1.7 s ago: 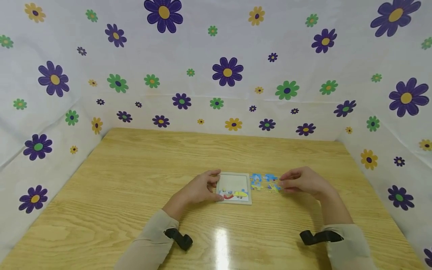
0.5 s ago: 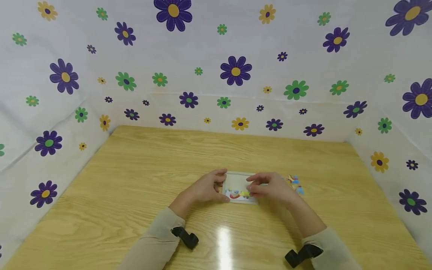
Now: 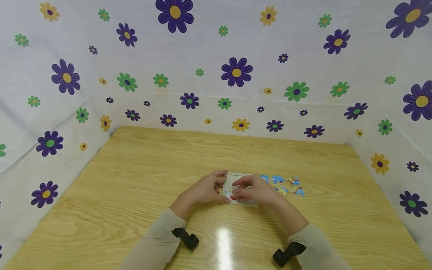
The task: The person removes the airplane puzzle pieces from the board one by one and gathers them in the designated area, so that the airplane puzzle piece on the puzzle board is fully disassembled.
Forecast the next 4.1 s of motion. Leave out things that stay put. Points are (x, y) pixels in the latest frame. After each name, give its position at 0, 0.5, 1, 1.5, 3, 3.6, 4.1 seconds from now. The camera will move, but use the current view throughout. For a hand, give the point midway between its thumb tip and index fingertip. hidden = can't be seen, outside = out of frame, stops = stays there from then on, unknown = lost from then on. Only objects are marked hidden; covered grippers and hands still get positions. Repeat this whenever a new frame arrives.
white puzzle piece with red patch: (230, 195) (230, 196) (231, 195) (235, 196) (264, 201) (264, 201) hidden
right hand: (234, 187) (232, 190) (232, 188) (239, 189) (264, 199) (263, 199) (255, 193)

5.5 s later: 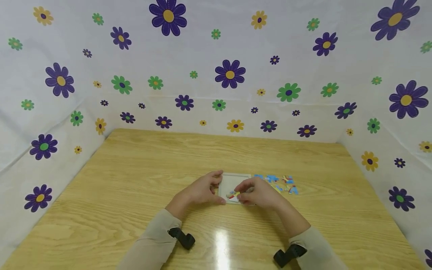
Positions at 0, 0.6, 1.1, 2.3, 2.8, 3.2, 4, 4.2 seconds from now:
red, yellow and white puzzle piece: (233, 196) (240, 196) (248, 196) (274, 200) (276, 201) (276, 201) hidden hidden
right hand: (237, 194) (244, 192) (252, 192) (276, 195) (278, 196) (279, 197) (261, 194) (255, 193)

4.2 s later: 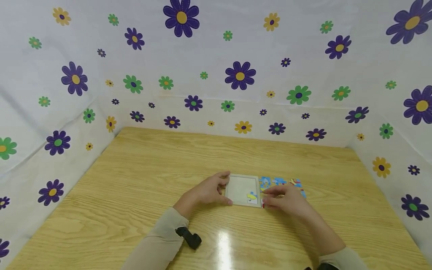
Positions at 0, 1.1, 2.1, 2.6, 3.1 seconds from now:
yellow and white corner puzzle piece: (252, 198) (252, 198) (253, 196) (267, 196) (282, 198)
right hand: (262, 195) (252, 198) (253, 192) (269, 193) (284, 194)

